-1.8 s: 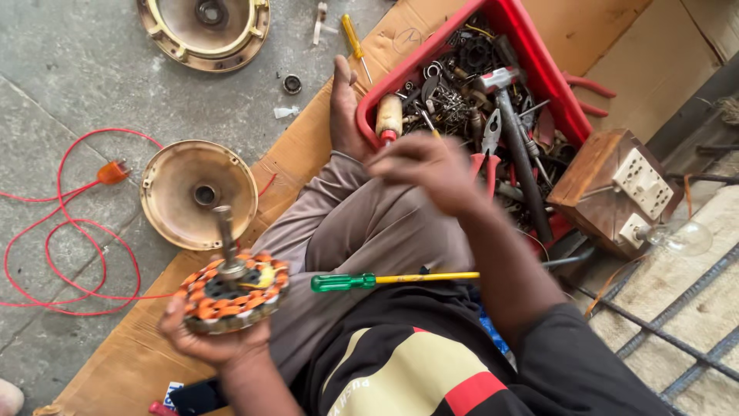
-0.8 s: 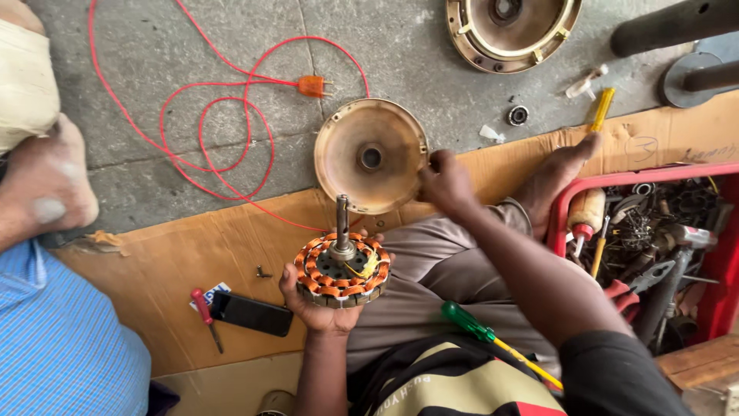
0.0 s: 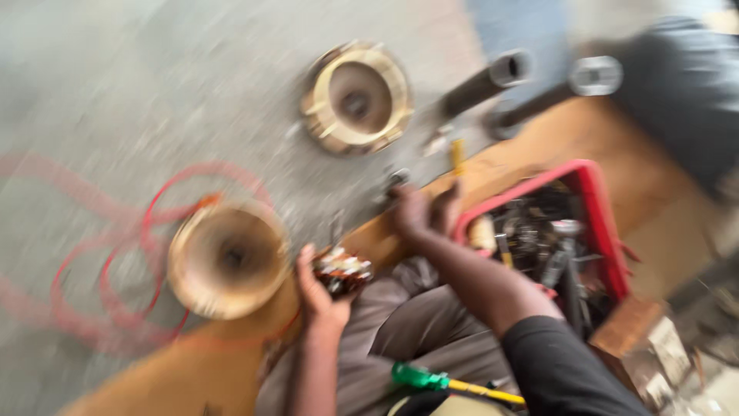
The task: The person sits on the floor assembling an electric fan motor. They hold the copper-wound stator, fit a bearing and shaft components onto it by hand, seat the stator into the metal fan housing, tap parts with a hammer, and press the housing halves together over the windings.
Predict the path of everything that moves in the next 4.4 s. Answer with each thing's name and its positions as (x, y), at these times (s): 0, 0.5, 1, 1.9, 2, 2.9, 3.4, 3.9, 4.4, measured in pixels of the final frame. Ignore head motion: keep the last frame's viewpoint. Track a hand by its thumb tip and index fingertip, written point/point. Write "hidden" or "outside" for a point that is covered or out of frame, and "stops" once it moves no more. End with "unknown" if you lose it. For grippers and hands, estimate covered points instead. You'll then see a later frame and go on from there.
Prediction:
copper-wound stator with shaft: (341, 270) (330, 256) (348, 265) (334, 256) (331, 254) (322, 252) (323, 252) (309, 251) (312, 251)
small white glue tube: (387, 207) (401, 222) (368, 251) (363, 229) (358, 228) (358, 211) (388, 193) (379, 200) (387, 203)
left hand: (305, 249)/(332, 248) (301, 228)/(314, 233) (341, 244)/(335, 232) (334, 213)/(327, 214) (328, 211)/(322, 214) (331, 194)/(329, 196) (329, 184)/(323, 175) (277, 239)/(301, 240) (261, 244)/(305, 233)
right hand: (380, 193)/(383, 176) (385, 217)/(381, 206) (368, 249)/(353, 241) (363, 226)/(350, 220) (361, 224)/(347, 217) (361, 208)/(355, 201) (378, 195)/(374, 187) (374, 202)/(365, 193) (383, 199)/(374, 191)

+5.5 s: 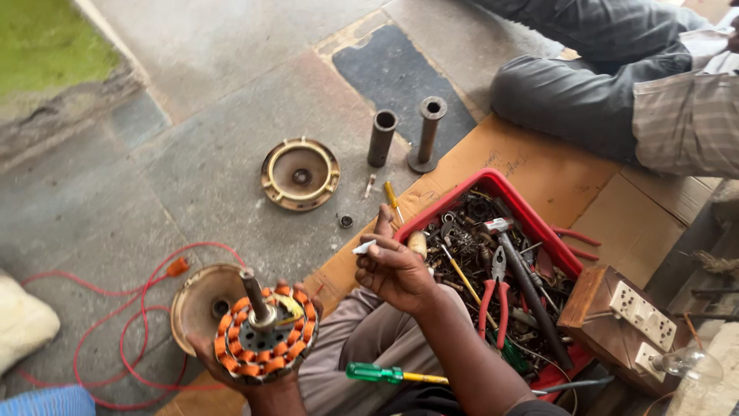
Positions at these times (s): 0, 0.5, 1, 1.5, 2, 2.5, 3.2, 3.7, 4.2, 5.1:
copper-wound stator with shaft: (267, 332) (293, 321) (292, 324) (291, 326) (297, 323) (294, 325) (314, 324) (311, 324) (321, 313) (312, 315)
small white glue tube: (365, 247) (371, 267) (317, 306) (303, 316) (304, 318) (320, 310) (244, 248) (306, 255) (330, 251) (307, 248)
left hand: (197, 337)/(260, 285) (221, 330)/(263, 290) (235, 331)/(266, 296) (236, 331)/(263, 298) (242, 326)/(269, 293) (235, 328)/(263, 291) (251, 314)/(287, 276) (256, 309)/(301, 292) (283, 284)/(315, 281) (270, 289)/(306, 283)
right hand: (375, 249)/(364, 240) (386, 264)/(375, 255) (330, 312)/(322, 298) (312, 322)/(304, 311) (310, 324)/(302, 313) (332, 310)/(321, 297) (243, 248)/(240, 233) (296, 262)/(297, 252) (328, 255)/(329, 248) (300, 250)/(301, 243)

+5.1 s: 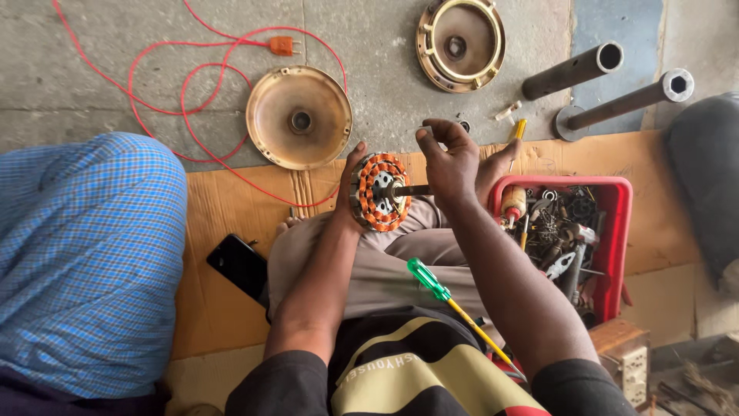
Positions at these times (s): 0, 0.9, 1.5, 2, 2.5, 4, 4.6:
copper-wound stator with shaft: (380, 192) (367, 187) (360, 184) (365, 182) (370, 181) (380, 167) (382, 168)
small white glue tube: (426, 129) (470, 176) (467, 177) (467, 177) (468, 181) hidden hidden
left hand: (358, 140)/(396, 160) (335, 149)/(380, 151) (326, 151)/(365, 147) (318, 157)/(368, 142) (326, 159)/(364, 159) (336, 162)/(374, 149) (336, 161)/(378, 148)
right hand: (419, 127)/(422, 120) (475, 176)/(474, 172) (472, 175)/(472, 172) (474, 175)/(473, 171) (477, 182)/(475, 173) (400, 182)/(403, 172) (402, 181)/(405, 173)

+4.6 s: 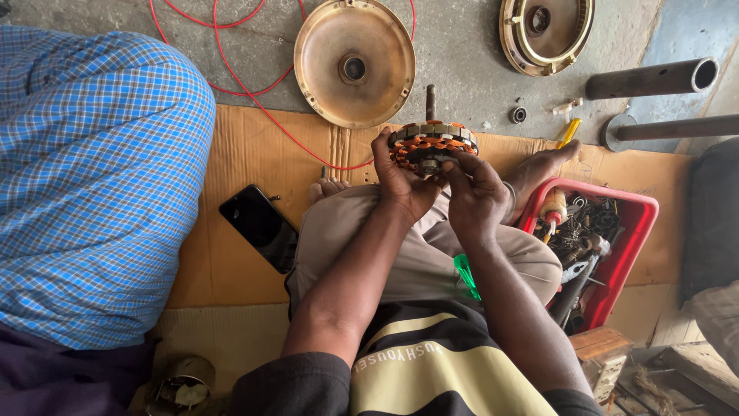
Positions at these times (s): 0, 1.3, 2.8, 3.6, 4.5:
copper-wound stator with shaft: (432, 146) (471, 155) (542, 180) (633, 173) (536, 198)
small white glue tube: hidden (527, 143) (558, 171) (596, 146) (549, 167)
left hand: (383, 127)/(432, 123) (438, 122)/(450, 136) (492, 192)/(504, 170) (583, 195)/(586, 174) (494, 218)/(504, 188)
right hand: (450, 165)/(455, 156) (533, 150)/(541, 133) (561, 188)/(578, 153) (597, 155)/(597, 154) (551, 170)/(553, 161)

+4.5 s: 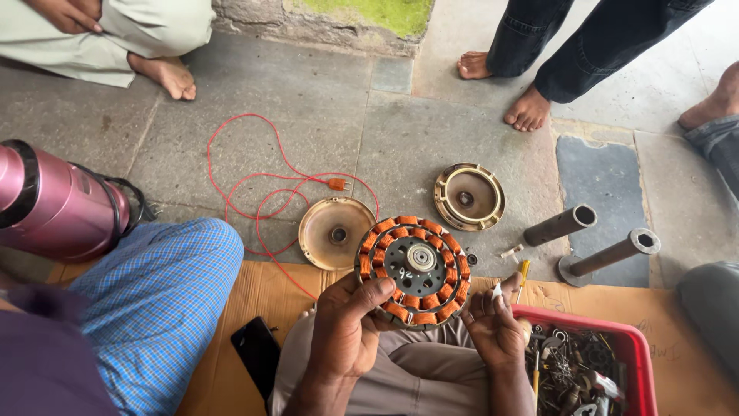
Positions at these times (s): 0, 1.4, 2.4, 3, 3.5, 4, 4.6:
small white glue tube: (498, 291) (492, 295) (432, 275) (426, 271) (426, 271) (456, 274) (440, 271)
left hand: (381, 283)/(394, 269) (389, 279)/(395, 266) (398, 285)/(401, 265) (398, 284)/(402, 270) (400, 285)/(404, 270) (401, 286)/(401, 269) (407, 283)/(410, 270)
right hand: (501, 294)/(500, 286) (496, 301)/(494, 295) (449, 284)/(447, 269) (440, 277)/(438, 264) (441, 277)/(436, 264) (466, 281)/(466, 266) (447, 276)/(449, 264)

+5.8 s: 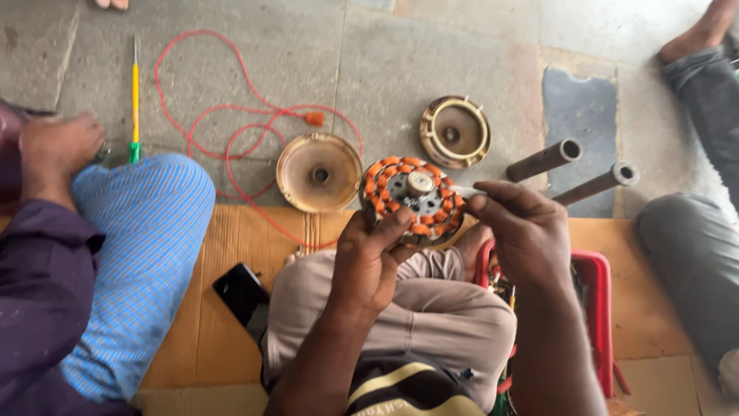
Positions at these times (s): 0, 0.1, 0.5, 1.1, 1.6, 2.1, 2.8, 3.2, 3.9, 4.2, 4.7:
copper-wound stator with shaft: (413, 200) (411, 198) (409, 200) (426, 193) (418, 201) (419, 208) (424, 215) (427, 212) (449, 191) (436, 182) (411, 189)
small white glue tube: (468, 192) (488, 182) (509, 184) (462, 223) hidden hidden hidden hidden hidden hidden hidden
left hand: (400, 213)/(397, 196) (397, 215)/(394, 196) (394, 219)/(392, 198) (407, 222)/(400, 195) (409, 221)/(408, 190) (389, 218)/(404, 194) (369, 216)/(397, 194) (378, 216)/(405, 192) (417, 224)/(415, 203) (412, 215)/(405, 199) (404, 210)/(396, 193)
right hand: (478, 201)/(477, 187) (501, 194)/(494, 181) (509, 201)/(505, 191) (462, 226)/(458, 219) (447, 232)/(442, 217) (447, 230)/(439, 217) (454, 227)/(445, 214) (461, 224)/(441, 213) (454, 231)/(447, 209) (462, 212)/(447, 202) (456, 221)/(447, 211)

